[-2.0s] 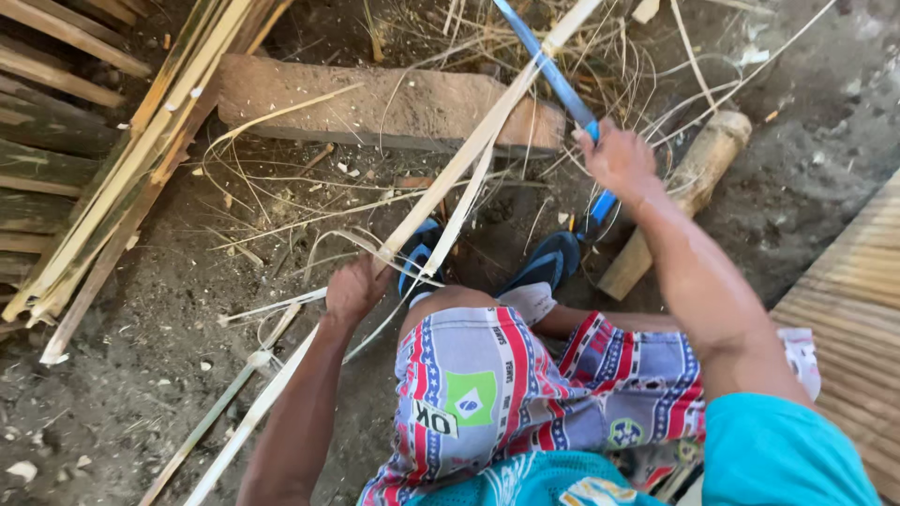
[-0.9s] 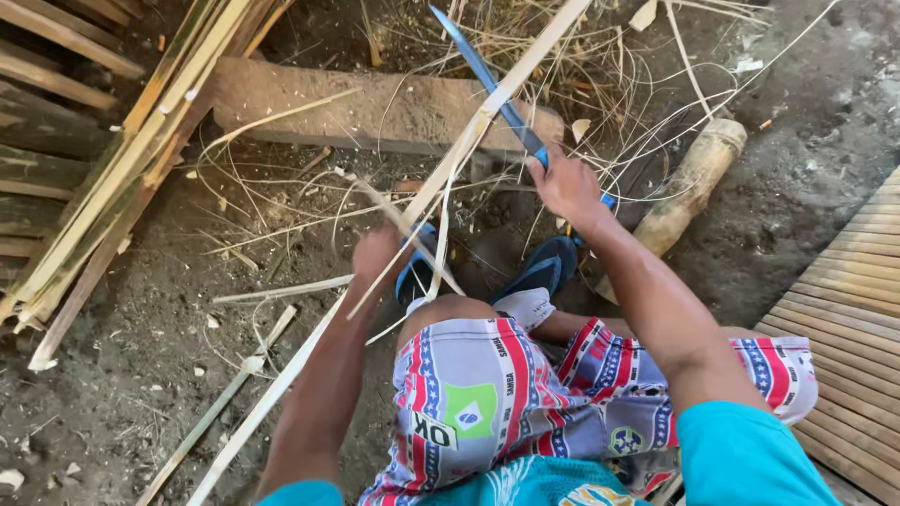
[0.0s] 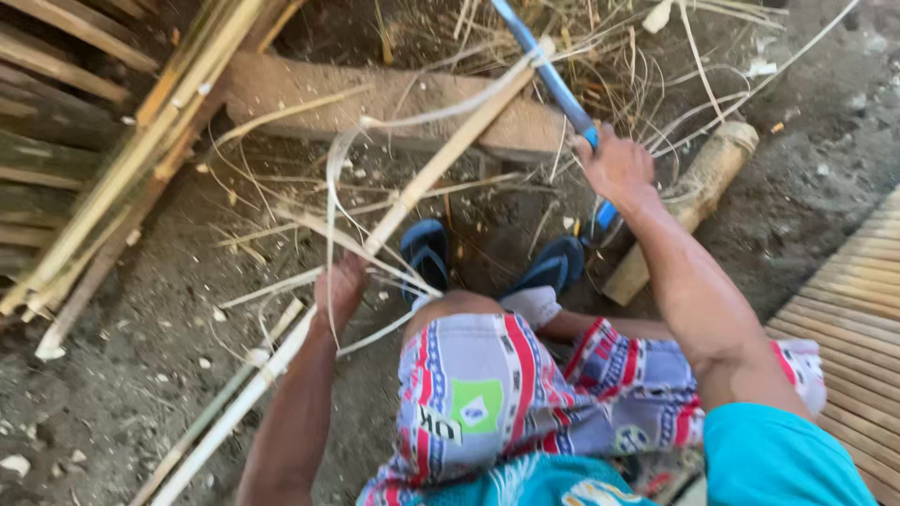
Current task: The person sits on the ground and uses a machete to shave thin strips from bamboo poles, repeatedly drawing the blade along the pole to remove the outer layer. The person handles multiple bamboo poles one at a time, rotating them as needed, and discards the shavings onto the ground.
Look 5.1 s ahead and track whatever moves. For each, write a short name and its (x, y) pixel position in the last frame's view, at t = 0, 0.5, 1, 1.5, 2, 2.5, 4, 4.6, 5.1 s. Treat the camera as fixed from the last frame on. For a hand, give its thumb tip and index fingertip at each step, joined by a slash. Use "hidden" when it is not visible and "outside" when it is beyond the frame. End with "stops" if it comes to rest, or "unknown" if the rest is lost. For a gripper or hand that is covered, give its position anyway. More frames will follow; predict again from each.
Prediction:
machete with blue handle: (557, 84) (555, 95) (529, 122) (547, 141) (645, 116) (521, 135) (522, 116) (493, 136) (434, 126)
long pale bamboo slat: (359, 260) (331, 268) (243, 239) stops
flat bamboo shaving with split tail: (380, 124) (365, 72) (385, 62) (424, 40) (643, 86) stops
bunch of curled bamboo shavings: (278, 287) (278, 287) (278, 287) (278, 287) (278, 287) (278, 287) (361, 265) (345, 234) (338, 218)
left hand: (360, 263)/(348, 249) (376, 241)/(348, 214) (414, 218)/(400, 222) (427, 99)/(432, 79) (491, 149)/(493, 146) (435, 171)/(446, 156) (388, 274)/(373, 246) (366, 246)/(351, 226) (352, 243)/(333, 244)
right hand: (572, 133)/(596, 125) (570, 153)/(583, 163) (533, 181)/(544, 186) (536, 187)/(543, 190) (588, 190)/(586, 184) (542, 210)/(546, 213) (526, 201)/(523, 205) (505, 208)/(510, 213) (462, 190)/(469, 198)

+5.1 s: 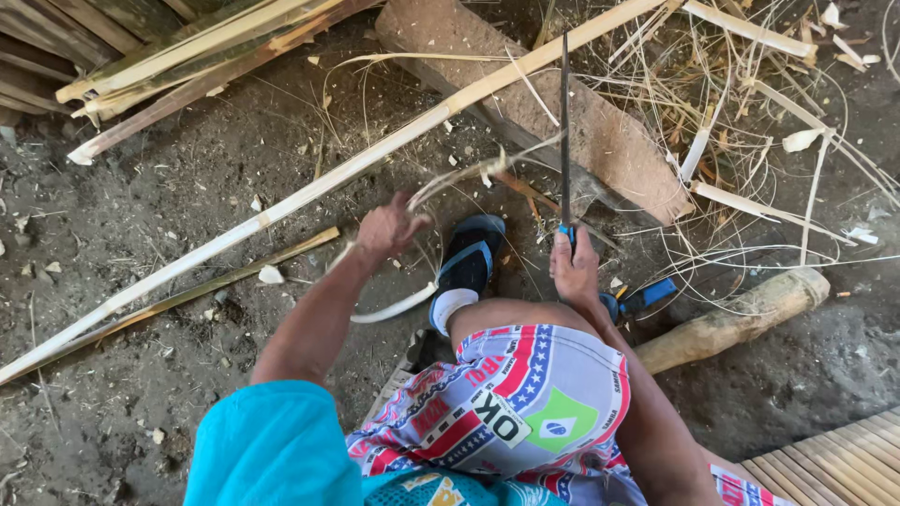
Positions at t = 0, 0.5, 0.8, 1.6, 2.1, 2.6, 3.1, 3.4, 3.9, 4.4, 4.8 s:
machete with blue handle: (565, 162) (577, 150) (597, 146) (695, 196) (655, 200) (663, 227) (630, 186) (620, 155) (666, 170) (608, 173) (623, 167)
long pale bamboo slat: (323, 186) (323, 186) (323, 186) (323, 186) (323, 186) (323, 186) (323, 186) (365, 148) (447, 216) (477, 228) (471, 227)
bunch of curled bamboo shavings: (429, 194) (434, 163) (390, 26) (621, 200) (537, 206) (805, 211) (797, 197) stops
left hand: (421, 220)/(402, 210) (407, 85)/(412, 77) (394, 59)/(383, 31) (603, 203)/(594, 207) (579, 169)/(567, 173) (805, 238)/outside (602, 177)/(621, 155) (450, 125)/(440, 86) (510, 184)/(497, 177) (532, 209)/(529, 188) (524, 216)/(517, 206)
right hand: (558, 233)/(558, 242) (567, 228)/(563, 232) (576, 227)/(572, 232) (657, 278)/(660, 269) (643, 272)/(642, 275) (649, 273)/(639, 278) (610, 240)/(614, 246) (590, 227)/(600, 228) (628, 236)/(644, 234) (616, 248)/(637, 256) (629, 244)/(657, 248)

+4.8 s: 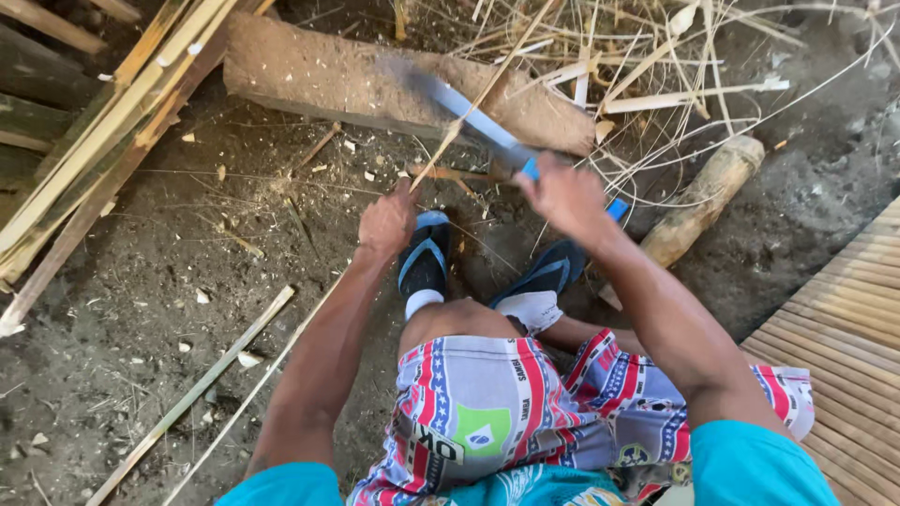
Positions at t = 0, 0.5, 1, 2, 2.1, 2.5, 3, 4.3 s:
machete with blue handle: (471, 115) (599, 65) (441, 162) (449, 174) (454, 161) (558, 76) (447, 168) (506, 91)
long pale bamboo slat: (380, 232) (367, 241) (372, 241) (376, 238) (377, 236) (359, 248) (382, 232) (322, 257)
left hand: (415, 200)/(408, 194) (383, 237)/(375, 226) (395, 211)/(394, 227) (405, 213)/(394, 209) (404, 218)/(391, 215) (381, 235)/(374, 230) (412, 200)/(402, 210) (340, 241)/(334, 239)
right hand: (511, 184)/(541, 174) (606, 129)/(626, 137) (496, 213)/(521, 197) (491, 223)/(518, 213) (499, 220)/(524, 212) (575, 163)/(603, 166) (495, 225)/(519, 217) (535, 170)/(561, 168)

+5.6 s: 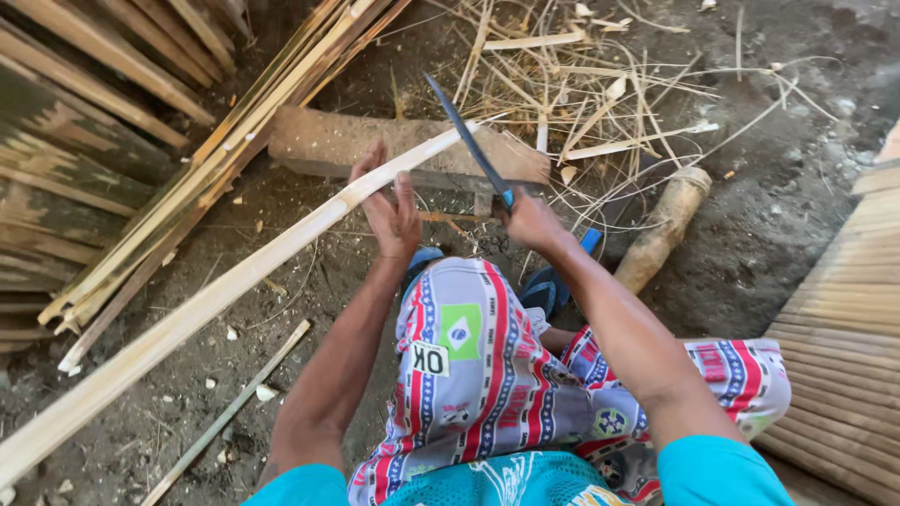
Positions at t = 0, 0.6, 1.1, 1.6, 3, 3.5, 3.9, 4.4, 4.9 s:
machete with blue handle: (472, 145) (461, 156) (494, 128) (545, 150) (516, 158) (482, 146) (473, 151) (436, 161) (470, 134)
long pale bamboo slat: (267, 260) (211, 50) (444, 24) (504, 82) (426, 147) (426, 147) (426, 147) (437, 151) (431, 170)
left hand: (398, 173)/(374, 154) (393, 157)/(393, 141) (401, 199)/(405, 189) (405, 220)/(404, 214) (419, 341)/(425, 339) (410, 362)/(424, 363) (375, 254)/(377, 250) (419, 183)/(409, 192) (397, 228)/(401, 245)
right hand: (503, 213)/(513, 201) (484, 216)/(497, 210) (498, 198)/(515, 197) (524, 191)/(534, 199) (506, 206)/(519, 210) (484, 207)/(496, 212) (479, 204)/(495, 205) (478, 201)/(497, 194) (497, 182)/(519, 184)

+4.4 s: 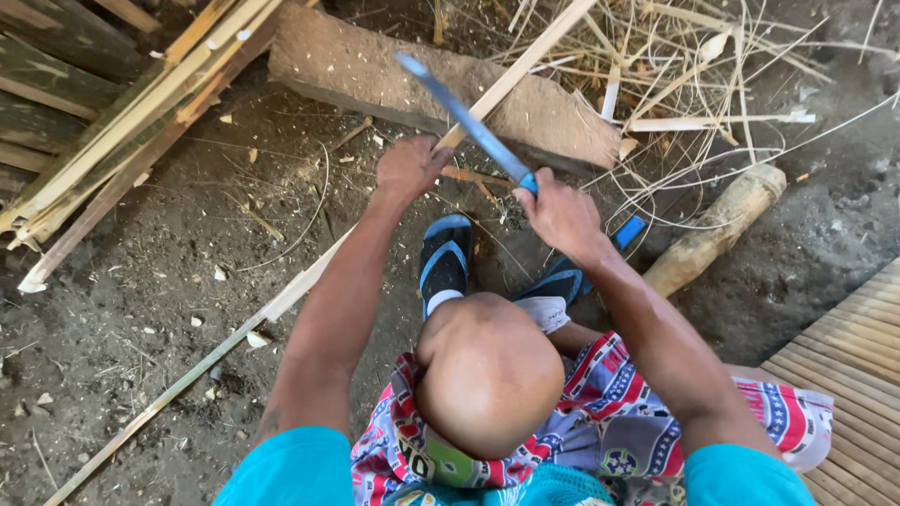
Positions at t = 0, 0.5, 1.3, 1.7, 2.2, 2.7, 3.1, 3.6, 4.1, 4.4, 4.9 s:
machete with blue handle: (475, 129) (525, 99) (650, 65) (499, 118) (590, 82) (619, 76) (490, 136) (579, 75) (523, 113) (512, 113) (538, 99)
long pale bamboo slat: (478, 112) (466, 137) (454, 151) (461, 158) (463, 163) (440, 169) (461, 151) (453, 158) (448, 161) (452, 159) (446, 165)
left hand: (449, 150)/(434, 156) (414, 202)/(416, 220) (371, 235)/(368, 240) (408, 215)/(400, 211) (400, 229)/(392, 222) (381, 242)/(370, 229) (408, 223)/(395, 222) (394, 235)/(387, 221) (393, 231)/(387, 227) (407, 233)/(402, 232) (398, 236)/(389, 228)
right hand: (519, 192)/(542, 184) (546, 171)/(572, 174) (630, 121)/(647, 140) (528, 195)/(556, 194) (614, 146)/(638, 154) (627, 131)/(648, 142) (532, 198)/(558, 198) (594, 145)/(620, 142) (556, 179)/(588, 172) (536, 186)/(560, 188) (572, 157)/(595, 156)

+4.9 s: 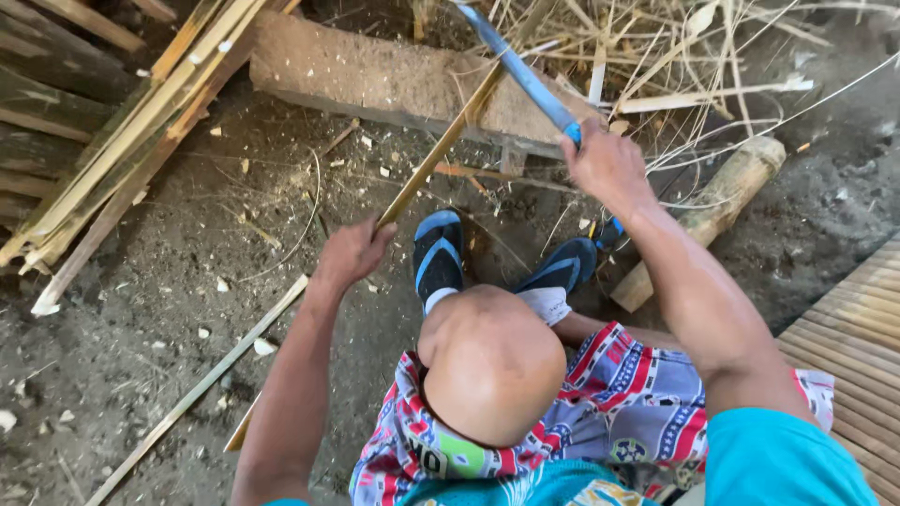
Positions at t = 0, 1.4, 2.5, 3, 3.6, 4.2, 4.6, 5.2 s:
machete with blue handle: (529, 82) (594, 58) (465, 136) (461, 168) (482, 148) (583, 87) (480, 115) (509, 104)
long pale bamboo slat: (436, 155) (398, 191) (401, 210) (398, 198) (385, 226) (379, 237) (406, 182) (414, 193)
left hand: (391, 229)/(382, 221) (384, 226)/(374, 220) (411, 212)/(402, 211) (398, 217)/(393, 222) (394, 220)/(388, 216) (400, 223)/(393, 201) (451, 155)/(441, 148) (448, 170)/(450, 154)
right hand: (565, 141)/(589, 139) (600, 119)/(630, 119) (511, 200)/(539, 191) (536, 203)/(560, 188) (533, 201)/(557, 197) (598, 145)/(621, 146) (534, 179)/(562, 172) (546, 174)/(572, 175)

